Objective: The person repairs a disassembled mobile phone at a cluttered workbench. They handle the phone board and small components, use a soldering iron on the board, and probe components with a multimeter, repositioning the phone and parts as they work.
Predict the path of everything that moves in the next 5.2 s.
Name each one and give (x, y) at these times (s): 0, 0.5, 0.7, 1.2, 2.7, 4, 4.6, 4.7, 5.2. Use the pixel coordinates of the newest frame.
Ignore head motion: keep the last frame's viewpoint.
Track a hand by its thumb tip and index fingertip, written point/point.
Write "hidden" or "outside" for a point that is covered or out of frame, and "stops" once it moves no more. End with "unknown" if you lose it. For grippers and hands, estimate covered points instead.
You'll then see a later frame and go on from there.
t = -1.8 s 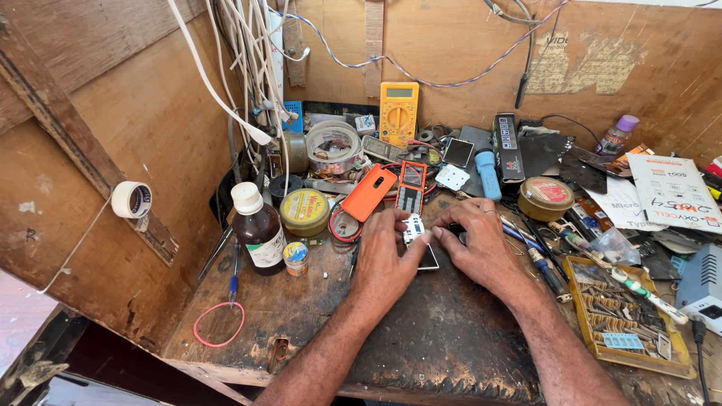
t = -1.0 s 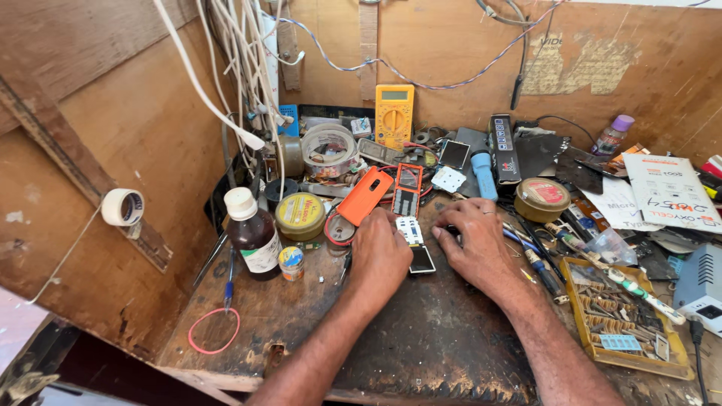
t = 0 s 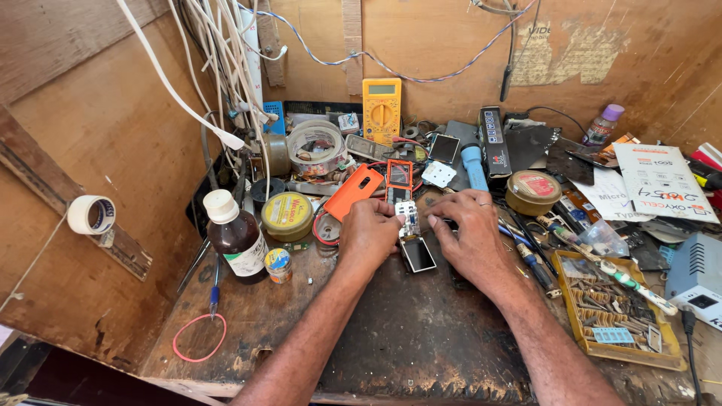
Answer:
purple-handled soldering iron: hidden hidden hidden hidden outside hidden (482, 241) (486, 247) (485, 255)
left hand: (402, 218)/(395, 219) (398, 217)/(390, 211) (394, 214)/(387, 207) (397, 221)/(385, 201) (401, 221)/(390, 199) (403, 228)/(398, 203) stops
right hand: (434, 222)/(431, 216) (434, 219)/(440, 208) (433, 226)/(447, 206) (448, 236)/(465, 211) outside outside (461, 236)/(460, 220) (460, 240)/(460, 227) (457, 247)/(460, 238)

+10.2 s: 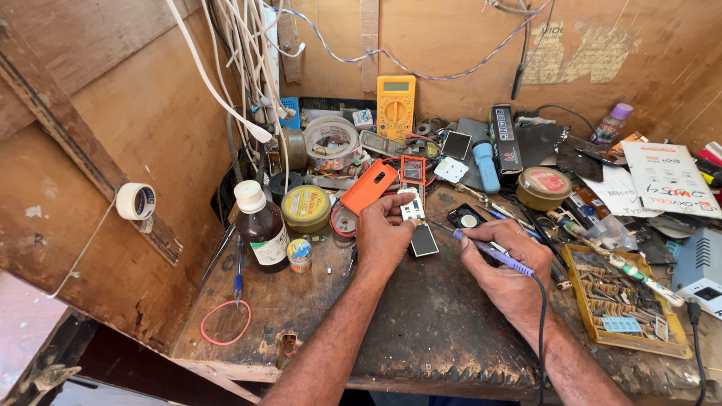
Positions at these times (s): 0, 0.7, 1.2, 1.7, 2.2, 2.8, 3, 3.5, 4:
purple-handled soldering iron: (492, 251) (496, 251) (475, 219) (457, 214) (459, 215) (496, 248) (485, 244) (486, 253) (483, 252)
right hand: (465, 243)/(468, 232) (471, 239)/(475, 229) (456, 212)/(446, 194) (433, 220)/(429, 206) (438, 220)/(438, 206) (478, 221)/(464, 196) (466, 231)/(467, 210) (460, 241)/(465, 237) (457, 242)/(463, 235)

